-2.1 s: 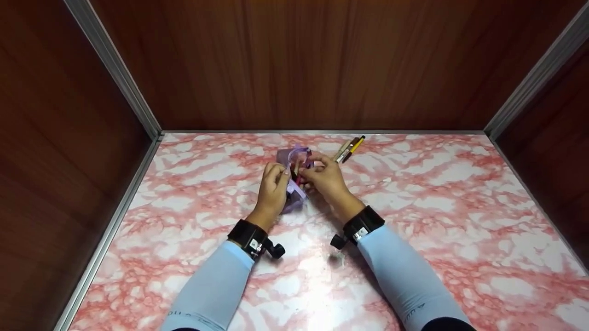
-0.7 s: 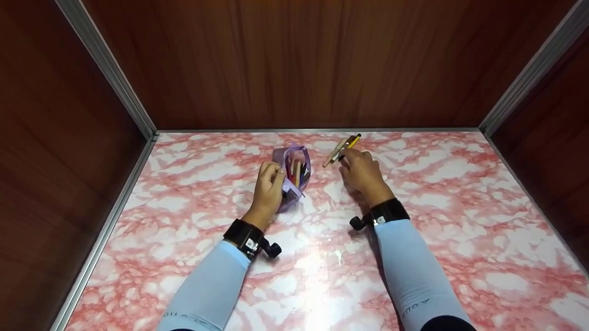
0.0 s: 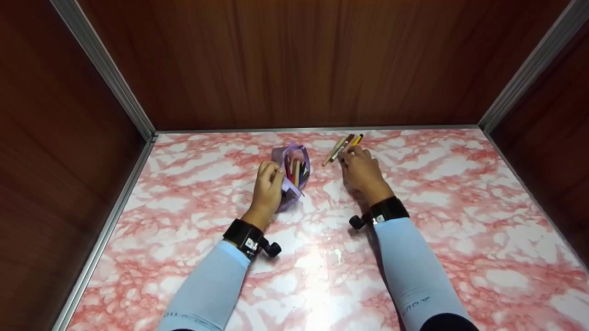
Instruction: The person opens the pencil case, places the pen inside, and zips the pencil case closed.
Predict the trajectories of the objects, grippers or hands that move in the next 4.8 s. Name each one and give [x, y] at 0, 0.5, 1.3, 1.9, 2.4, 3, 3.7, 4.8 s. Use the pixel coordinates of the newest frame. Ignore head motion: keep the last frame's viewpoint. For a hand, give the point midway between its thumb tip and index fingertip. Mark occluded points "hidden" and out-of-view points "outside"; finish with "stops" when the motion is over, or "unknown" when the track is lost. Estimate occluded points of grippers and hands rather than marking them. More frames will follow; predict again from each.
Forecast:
yellow and black pen: [353, 144] [356, 147] [363, 151] [361, 155] [351, 161] [317, 157] [289, 171] [293, 168]
right hand: [345, 157] [359, 156] [364, 170] [365, 158] [357, 153] [324, 152] [297, 169] [331, 160]

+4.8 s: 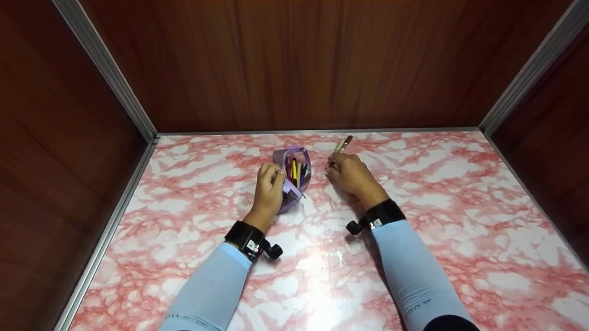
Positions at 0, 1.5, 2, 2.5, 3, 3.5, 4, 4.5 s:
white pen with brown cap: [342, 149] [362, 157] [358, 158] [314, 166] [298, 169] [291, 171] stops
right hand: [332, 162] [363, 158] [361, 156] [319, 161] [306, 167] [313, 165] [339, 157] [343, 165]

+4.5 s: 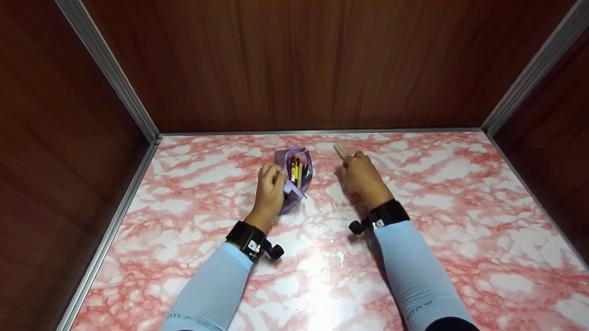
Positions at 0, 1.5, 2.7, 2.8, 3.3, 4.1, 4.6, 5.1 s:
purple mesh pencil case: [294, 178] [294, 179] [294, 179] [295, 179] [296, 177] [297, 169] stops
beige pen: [342, 154] [323, 170] [302, 175] [302, 174] hidden hidden hidden hidden
left hand: [290, 172] [290, 172] [284, 169] [284, 169] [289, 170] [307, 186] stops
right hand: [344, 165] [328, 166] [304, 192] [303, 190] [303, 184] [308, 169] [309, 168] [314, 161]

